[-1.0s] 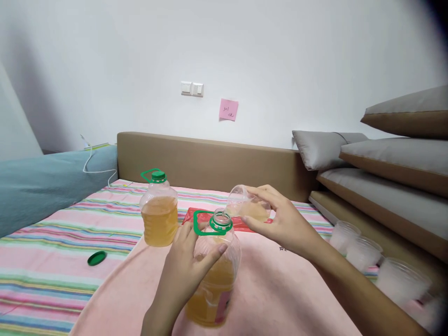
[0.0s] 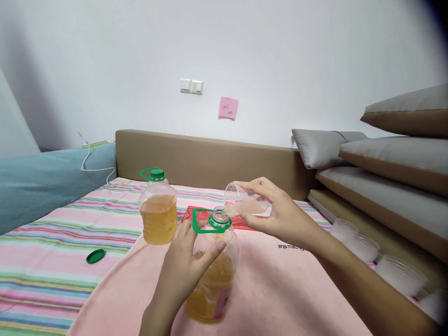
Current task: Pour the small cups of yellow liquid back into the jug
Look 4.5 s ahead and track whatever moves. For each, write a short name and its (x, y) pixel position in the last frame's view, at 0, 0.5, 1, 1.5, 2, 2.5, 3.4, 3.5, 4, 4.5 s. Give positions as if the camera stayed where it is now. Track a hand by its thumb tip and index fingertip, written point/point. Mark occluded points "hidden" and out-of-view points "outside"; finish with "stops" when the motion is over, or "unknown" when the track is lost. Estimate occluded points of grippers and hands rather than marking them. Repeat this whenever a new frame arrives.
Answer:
small clear plastic cup: (246, 201) (244, 198) (243, 198) (239, 197) (235, 195) stops
right hand: (244, 215)/(232, 186) (241, 215)/(227, 186) (241, 213)/(225, 185) (241, 211)/(220, 184) (240, 211)/(215, 187) (242, 206)/(218, 184) (235, 204)/(224, 185) stops

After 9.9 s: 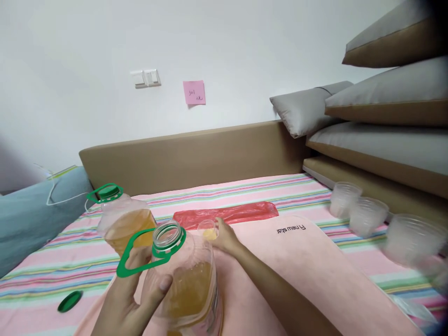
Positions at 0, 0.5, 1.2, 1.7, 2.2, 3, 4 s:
small clear plastic cup: (208, 231) (213, 222) (215, 190) (189, 208) (171, 229) (164, 235) (160, 234)
open plastic jug with green handle: (188, 287) (190, 288) (187, 300) (187, 299) (183, 305) stops
left hand: (163, 270)/(159, 249) (168, 262)/(165, 238) (176, 267)/(173, 239) (175, 266)/(174, 239) stops
right hand: (204, 229)/(210, 221) (209, 219)/(213, 215) (210, 183)/(224, 169) (195, 204)/(205, 176) (193, 225)/(194, 193) (188, 230)/(187, 193) (191, 229)/(182, 189)

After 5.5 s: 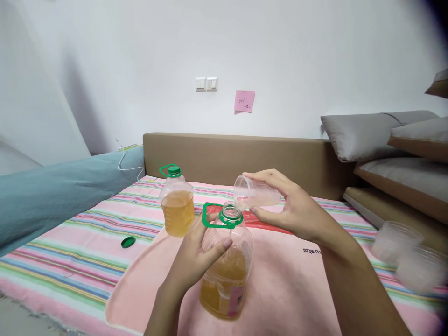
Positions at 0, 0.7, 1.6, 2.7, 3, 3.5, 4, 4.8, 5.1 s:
small clear plastic cup: (258, 193) (253, 192) (247, 190) (244, 191) (244, 190) (238, 188) (232, 189) (236, 187) (237, 187)
right hand: (252, 209)/(241, 177) (251, 208)/(238, 179) (246, 205)/(226, 178) (245, 204)/(226, 181) (244, 203)/(226, 181) (254, 196)/(219, 183) (250, 194)/(215, 188) (247, 199)/(218, 186) (246, 199)/(218, 185)

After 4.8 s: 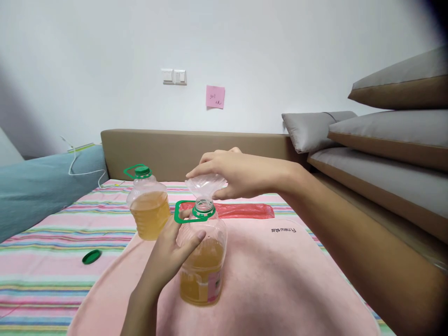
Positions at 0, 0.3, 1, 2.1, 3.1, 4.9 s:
small clear plastic cup: (206, 184) (206, 184) (204, 186) (220, 189) outside hidden
right hand: (216, 194)/(188, 185) (216, 194)/(188, 183) (218, 192)/(186, 186) (217, 199)/(217, 179) (445, 233)/outside (358, 209)/(376, 198)

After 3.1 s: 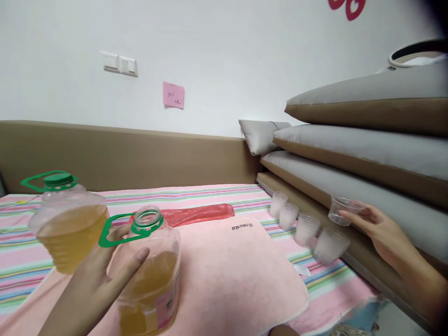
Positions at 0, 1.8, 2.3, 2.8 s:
left hand: (143, 247)/(142, 231) (142, 249)/(140, 226) (162, 241)/(144, 224) unknown
right hand: (339, 213)/(345, 203) (294, 202)/(304, 193) (231, 228)/(229, 223) (225, 251)/(221, 245)

